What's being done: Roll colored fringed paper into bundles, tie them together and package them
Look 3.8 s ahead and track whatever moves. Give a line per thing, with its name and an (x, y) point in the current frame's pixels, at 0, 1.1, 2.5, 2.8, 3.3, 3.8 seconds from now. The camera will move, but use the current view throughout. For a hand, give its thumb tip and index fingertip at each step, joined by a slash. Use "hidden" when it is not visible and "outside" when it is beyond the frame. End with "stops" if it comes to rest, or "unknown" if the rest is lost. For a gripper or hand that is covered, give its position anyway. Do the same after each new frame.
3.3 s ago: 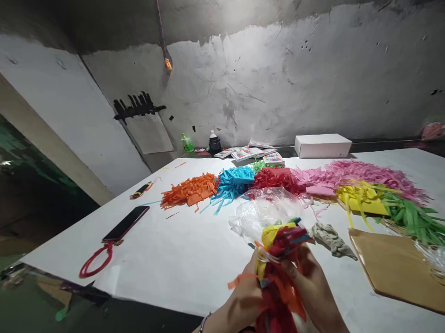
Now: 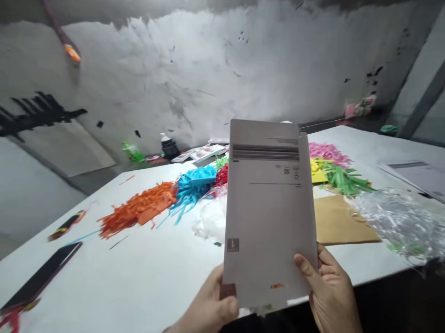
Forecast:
flat white tassel bunting box: (268, 217) (249, 245) outside (273, 324) (271, 316) (278, 309)
left hand: (242, 288)/(257, 262) (249, 297)/(259, 289) outside/(264, 269) (247, 293)/(262, 264) (252, 310)/(276, 281) (260, 299)/(276, 270)
right hand: (294, 256)/(290, 235) (277, 282)/(272, 284) (353, 297)/(330, 279) (344, 283)/(344, 269) (289, 269)/(272, 260) (311, 246)/(304, 249)

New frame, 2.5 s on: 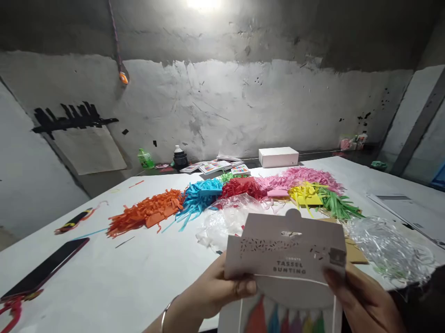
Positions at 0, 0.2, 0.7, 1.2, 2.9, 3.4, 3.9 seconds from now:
flat white tassel bunting box: (285, 291) (275, 286) (273, 281) (278, 280) hidden (267, 292) (261, 315)
left hand: (254, 282)/(269, 252) (256, 268)/(266, 256) (259, 284)/(276, 272) (265, 278)/(276, 264) unknown
right hand: (330, 277)/(316, 267) (325, 268)/(325, 259) (287, 259)/(274, 250) (304, 244)/(298, 246) outside/(417, 315) (271, 330)/(273, 289) (316, 307)/(339, 277)

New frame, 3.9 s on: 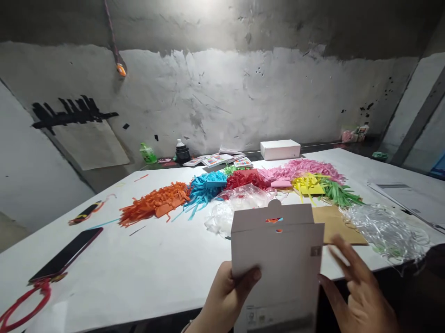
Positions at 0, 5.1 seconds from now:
flat white tassel bunting box: (277, 277) (280, 264)
left hand: (261, 269)/(252, 288) (248, 254)/(258, 255)

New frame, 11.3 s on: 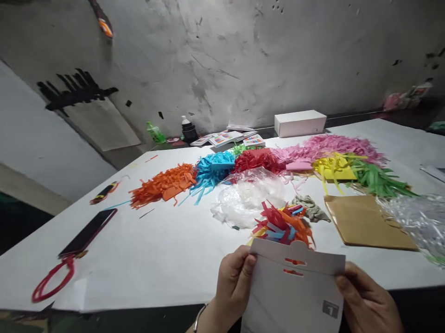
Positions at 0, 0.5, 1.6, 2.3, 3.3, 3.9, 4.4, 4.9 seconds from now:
flat white tassel bunting box: (293, 303) (291, 310) (286, 316) (292, 321) (243, 278) (245, 216) stops
brown paper bag: (367, 222) (367, 222) (367, 222) (367, 222) (367, 222) (368, 226) (338, 231) (333, 235)
left hand: (252, 256)/(262, 265) (254, 258)/(265, 257) (276, 271)/(280, 248) (273, 262)/(276, 253) (219, 218)/(217, 218) unknown
right hand: (332, 279)/(325, 279) (329, 280)/(314, 258) (299, 262)/(282, 253) (296, 278)/(318, 300) (345, 255)/(338, 234) (359, 246)/(354, 239) (353, 248)/(345, 237) (351, 238)/(345, 233)

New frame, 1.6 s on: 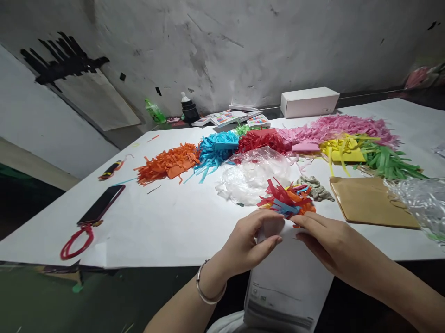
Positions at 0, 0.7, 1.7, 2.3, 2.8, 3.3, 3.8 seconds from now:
flat white tassel bunting box: (289, 276) (293, 280) (248, 245) (250, 191) stops
brown paper bag: (371, 201) (371, 201) (371, 201) (371, 204) (341, 208) (335, 212) (330, 216)
left hand: (281, 239)/(285, 220) (278, 231)/(280, 224) (224, 191)/(221, 193) unknown
right hand: (303, 233)/(287, 225) (300, 245)/(320, 264) (346, 229)/(341, 211) (360, 222)/(356, 216) (355, 223)/(348, 212) (354, 214)/(349, 209) (351, 216)/(346, 212)

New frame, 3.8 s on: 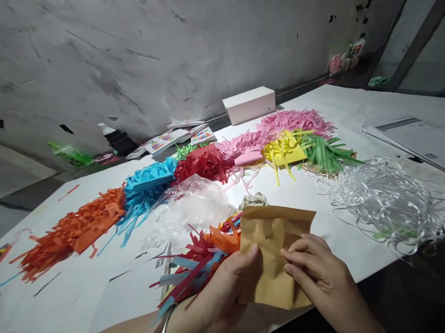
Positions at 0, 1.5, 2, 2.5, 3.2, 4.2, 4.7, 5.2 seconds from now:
flat white tassel bunting box: (132, 294) (132, 294) (132, 294) outside outside outside outside outside
brown paper bag: (275, 256) (295, 243) (168, 303) stops
left hand: (263, 245)/(281, 247) (278, 291)/(257, 213) outside/(144, 310) (92, 302)/(96, 281) outside outside outside outside

